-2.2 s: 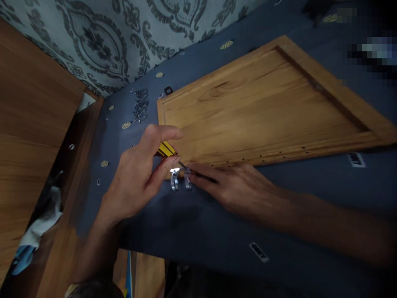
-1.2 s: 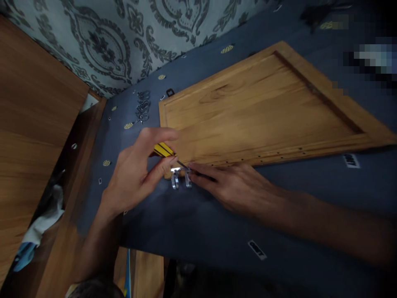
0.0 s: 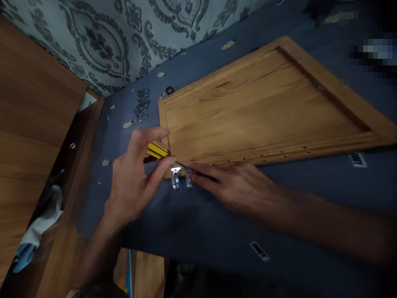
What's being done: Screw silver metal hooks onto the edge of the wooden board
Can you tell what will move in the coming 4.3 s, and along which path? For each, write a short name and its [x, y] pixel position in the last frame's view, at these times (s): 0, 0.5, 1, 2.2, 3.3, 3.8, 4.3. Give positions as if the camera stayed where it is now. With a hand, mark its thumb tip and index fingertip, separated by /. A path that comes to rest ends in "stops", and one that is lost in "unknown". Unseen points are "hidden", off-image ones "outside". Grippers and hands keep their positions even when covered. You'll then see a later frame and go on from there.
yellow and black screwdriver: [169, 156] [135, 145] [166, 143] [181, 139] stops
left hand: [174, 156]/[170, 134] [142, 138]/[114, 113] [164, 133]/[151, 129] [143, 130]/[140, 127] [182, 148]/[174, 153] [185, 158]/[184, 159] [186, 164]/[189, 166]

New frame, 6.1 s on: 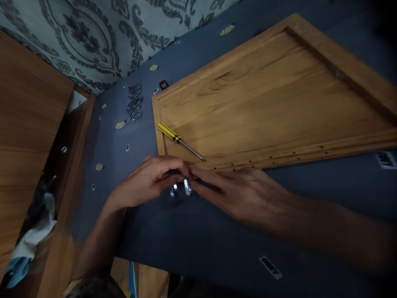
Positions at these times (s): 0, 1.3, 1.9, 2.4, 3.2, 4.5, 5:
left hand: [185, 176]/[189, 180] [189, 174]/[187, 178] [190, 174]/[190, 179] [188, 175]/[189, 180] [193, 200]/[191, 160] unknown
right hand: [209, 184]/[191, 182] [210, 182]/[191, 182] [208, 181]/[192, 182] [209, 181]/[192, 182] [212, 180]/[193, 183] [219, 180]/[191, 182] [220, 180]/[189, 181]

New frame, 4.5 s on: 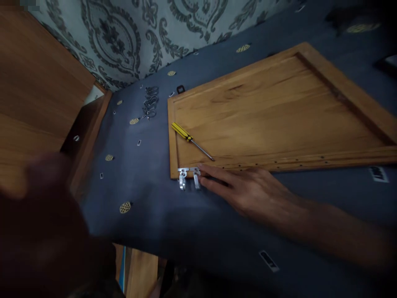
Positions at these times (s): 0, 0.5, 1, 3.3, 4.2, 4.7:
yellow and black screwdriver: [189, 138] [189, 138] [189, 138] hidden [182, 154] [182, 152]

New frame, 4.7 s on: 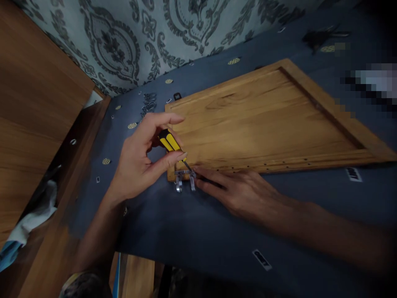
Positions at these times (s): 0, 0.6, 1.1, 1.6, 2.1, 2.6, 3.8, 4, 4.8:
left hand: [188, 153]/[187, 125] [187, 154]/[198, 126] [200, 160]/[205, 141] [192, 155]/[189, 124] [186, 152]/[200, 120] [175, 147]/[179, 112] [193, 156]/[207, 128] [194, 156]/[202, 127] [186, 156]/[194, 127]

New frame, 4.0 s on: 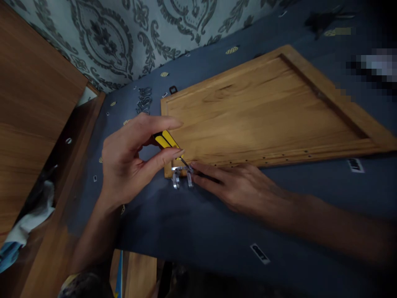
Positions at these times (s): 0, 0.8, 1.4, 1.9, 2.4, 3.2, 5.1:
yellow and black screwdriver: [177, 153] [176, 153] [171, 151] [176, 153] [161, 147] [175, 151] [176, 152]
left hand: [187, 151]/[194, 119] [180, 151]/[185, 119] [179, 156]/[178, 115] [179, 150]/[185, 121] [156, 141]/[145, 104] [170, 150]/[174, 113] [175, 153]/[181, 118]

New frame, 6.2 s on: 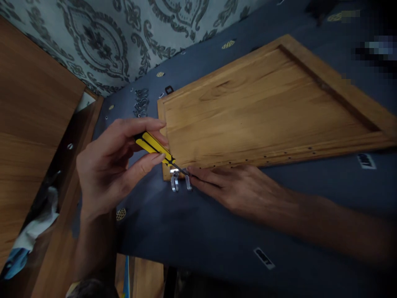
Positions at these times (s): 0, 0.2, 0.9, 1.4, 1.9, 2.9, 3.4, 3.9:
left hand: [167, 157]/[171, 122] [166, 156]/[169, 121] [168, 153]/[176, 122] [164, 149]/[169, 119] [167, 154]/[174, 122] [170, 156]/[182, 123] [170, 157]/[178, 122] [168, 152]/[181, 123]

